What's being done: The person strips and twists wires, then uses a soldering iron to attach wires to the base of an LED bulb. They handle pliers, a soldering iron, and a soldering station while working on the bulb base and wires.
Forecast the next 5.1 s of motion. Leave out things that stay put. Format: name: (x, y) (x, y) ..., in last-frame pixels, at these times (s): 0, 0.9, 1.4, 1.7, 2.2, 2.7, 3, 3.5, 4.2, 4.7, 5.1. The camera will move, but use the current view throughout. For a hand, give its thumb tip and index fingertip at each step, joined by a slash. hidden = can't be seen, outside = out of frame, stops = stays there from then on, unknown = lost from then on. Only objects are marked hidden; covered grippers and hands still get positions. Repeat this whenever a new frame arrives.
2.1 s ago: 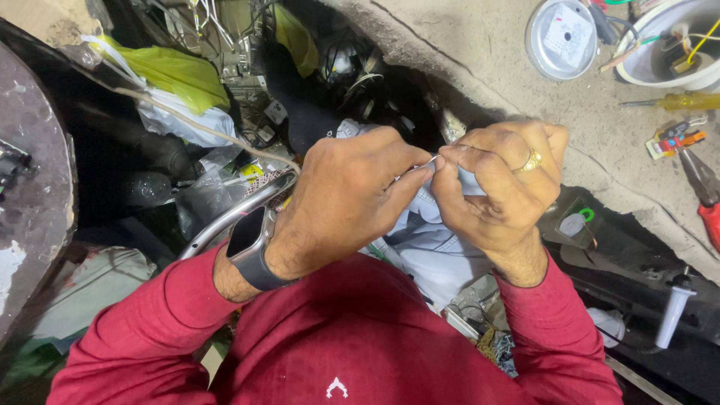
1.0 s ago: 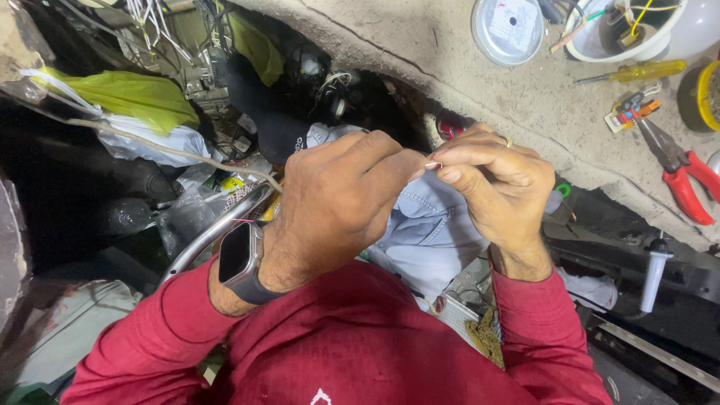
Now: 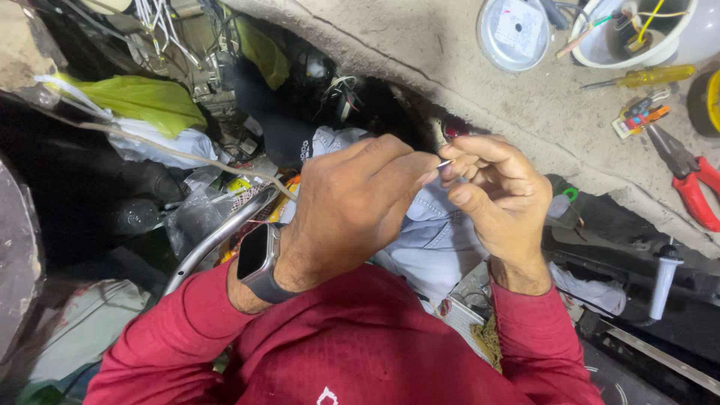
thin red and white wires: (439, 165) (362, 151) (351, 166) (377, 166) (404, 181) (401, 172) (413, 176) (429, 188) (434, 195) (451, 201) (452, 188)
left hand: (430, 172)/(431, 158) (316, 108)/(286, 73) (341, 160)/(352, 150) (368, 180)/(368, 169) (391, 189)/(391, 184) (388, 184)/(387, 179) (397, 190)/(398, 185) (407, 213)/(419, 191) (419, 205)/(423, 197) (442, 215)/(438, 209) (433, 201)/(434, 194)
right hand: (451, 188)/(459, 144) (373, 191)/(366, 188) (358, 224)/(351, 208) (433, 173)/(438, 141) (425, 175)/(431, 173) (439, 175)/(450, 154) (435, 169)/(442, 160) (443, 170)/(448, 168) (464, 199)/(448, 185) (477, 197)/(461, 192) (496, 204)/(474, 164)

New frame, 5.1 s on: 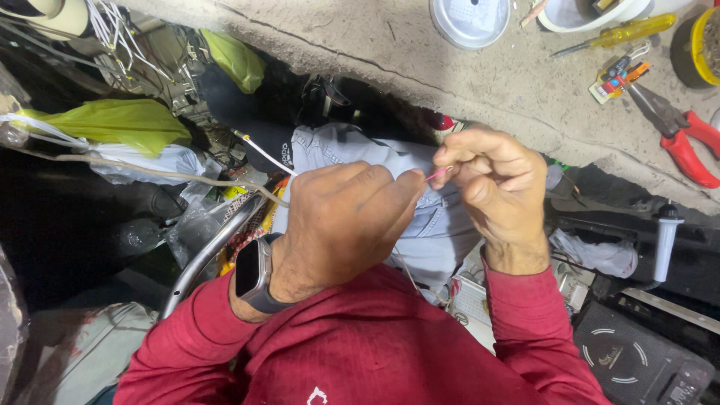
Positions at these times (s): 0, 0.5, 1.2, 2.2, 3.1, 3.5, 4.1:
thin red and white wires: (431, 177) (434, 180) (441, 181) (345, 108) outside outside outside
left hand: (413, 193)/(413, 185) (415, 197)/(418, 187) (424, 199)/(426, 186) (340, 110)/(340, 99) outside outside outside
right hand: (477, 187)/(453, 148) (451, 173)/(460, 160) (458, 179)/(471, 156) (450, 65)/outside outside outside outside

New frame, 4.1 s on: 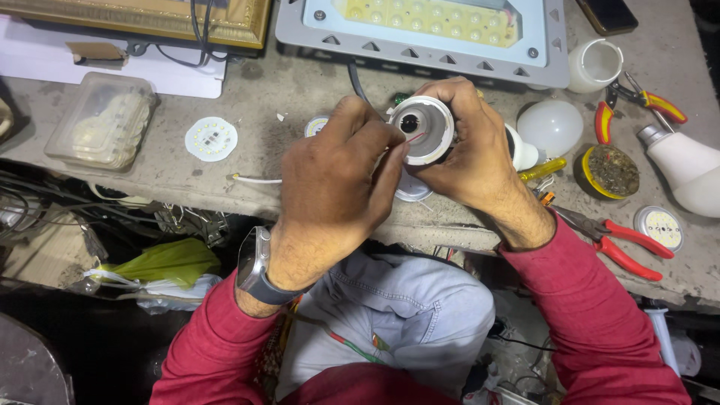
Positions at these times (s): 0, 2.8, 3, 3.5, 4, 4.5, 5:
thin red and white wires: (409, 139) (327, 194) (332, 194) (321, 185) (320, 186) (322, 190) (324, 194)
empty white bulb housing: (420, 129) (364, 184) (360, 179) (353, 178) (354, 178) (354, 180) (359, 185)
red-handled long-nose pliers: (597, 232) hidden (520, 218) (385, 176) (376, 174) (377, 176) (381, 181)
left hand: (401, 154)/(391, 145) (343, 201)/(367, 157) (346, 196)/(366, 153) (347, 204)/(367, 154) (348, 205)/(365, 152) (348, 210)/(367, 151) (353, 211)/(372, 157)

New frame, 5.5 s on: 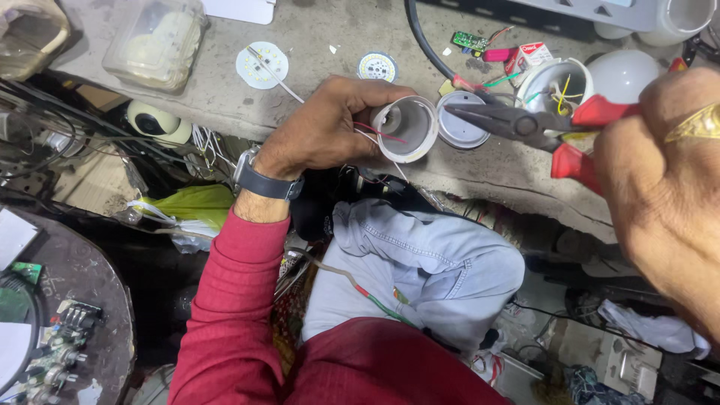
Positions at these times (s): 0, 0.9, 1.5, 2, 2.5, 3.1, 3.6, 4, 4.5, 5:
thin red and white wires: (371, 132) (379, 128) (378, 134) (358, 130) (357, 130) (358, 131) (364, 139) (362, 136) (352, 168) (128, 124)
empty white bulb housing: (405, 127) (412, 107) (408, 118) (392, 118) (391, 118) (390, 119) (399, 129) (395, 122) (364, 64) outside
red-handled long-nose pliers: (538, 127) (511, 137) (455, 123) (417, 114) (410, 115) (409, 118) (516, 127) (525, 236) (561, 195) (600, 203)
left hand: (397, 157)/(421, 98) (405, 149)/(427, 95) (403, 150)/(421, 92) (390, 145)/(407, 97) (387, 149)/(403, 97) (395, 146)/(407, 100) (388, 152)/(406, 102) (387, 143)/(399, 89) (339, 75)/(376, 62) (179, 34)/outside
right hand: (624, 192)/(623, 157) (601, 141)/(595, 83) (522, 137)/(540, 111) (469, 136)/(492, 100) (465, 138)/(470, 92) (458, 144)/(480, 119) (592, 171)/(593, 139) (599, 269)/(577, 221) (618, 227)/(622, 199) (634, 239)/(641, 216)

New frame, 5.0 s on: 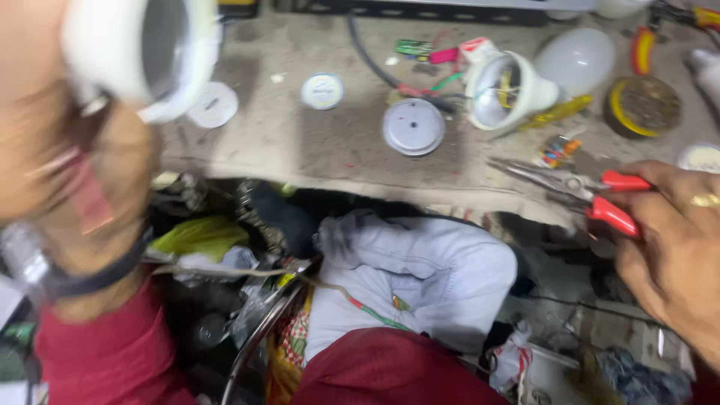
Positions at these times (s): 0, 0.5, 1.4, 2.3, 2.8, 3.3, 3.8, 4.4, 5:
thin red and white wires: (81, 186) (191, 150) (311, 111) (369, 216) (405, 203) (483, 190) (515, 156) stops
empty white bulb housing: (141, 51) (330, 158) (332, 133) (364, 135) stops
red-handled long-nose pliers: (581, 188) outside (660, 50) (660, 50) (660, 50) hidden hidden hidden hidden
round yellow tin of soldering flux: (644, 106) (644, 106) (658, 103) (645, 104) (687, 125) (517, 198) (518, 189) stops
left hand: (117, 94)/(69, 37) (300, 176)/(293, 122) (317, 145)/(346, 108) (352, 225)/(361, 233) (408, 213)/(404, 215) (481, 205)/(460, 210) (512, 165)/(490, 164) (511, 168)/(488, 168) (513, 172)/(490, 170)
right hand: (624, 221)/(627, 196) (693, 71)/outside (598, 114)/(674, 71) (611, 126)/(679, 82) (639, 149)/(682, 122) (476, 221)/(579, 180) (475, 213)/(567, 164) (477, 211)/(558, 166) (480, 214)/(549, 168)

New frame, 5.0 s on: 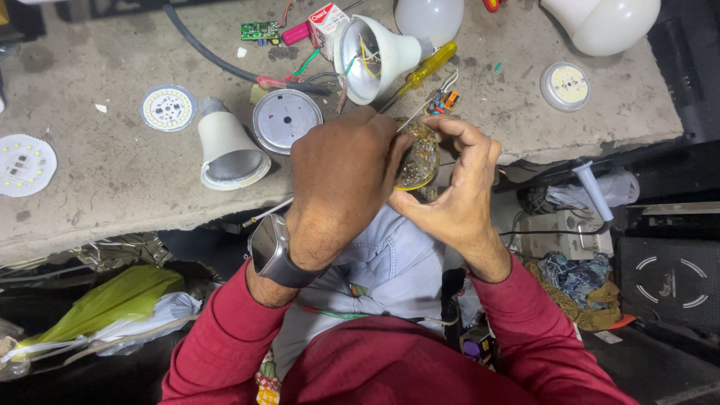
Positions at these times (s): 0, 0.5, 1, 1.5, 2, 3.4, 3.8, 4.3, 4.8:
thin red and white wires: (406, 124) (412, 125) (413, 125) (417, 128) (403, 119) (386, 155) stops
round yellow tin of soldering flux: (415, 158) (416, 158) (416, 160) (418, 161) (410, 158) (397, 155) stops
left hand: (407, 138)/(387, 141) (411, 139)/(393, 140) (411, 136)/(391, 143) (416, 137)/(399, 142) (412, 126)/(400, 125) (389, 126)/(360, 138) (379, 121)/(356, 130) (381, 119)/(363, 127) (383, 128)/(365, 125)
right hand: (396, 184)/(441, 123) (395, 182)/(441, 125) (393, 184)/(440, 129) (391, 181)/(440, 131) (388, 185)/(439, 132) (370, 190)/(440, 121) (363, 193)/(434, 124) (362, 193)/(431, 127) (362, 195)/(430, 133)

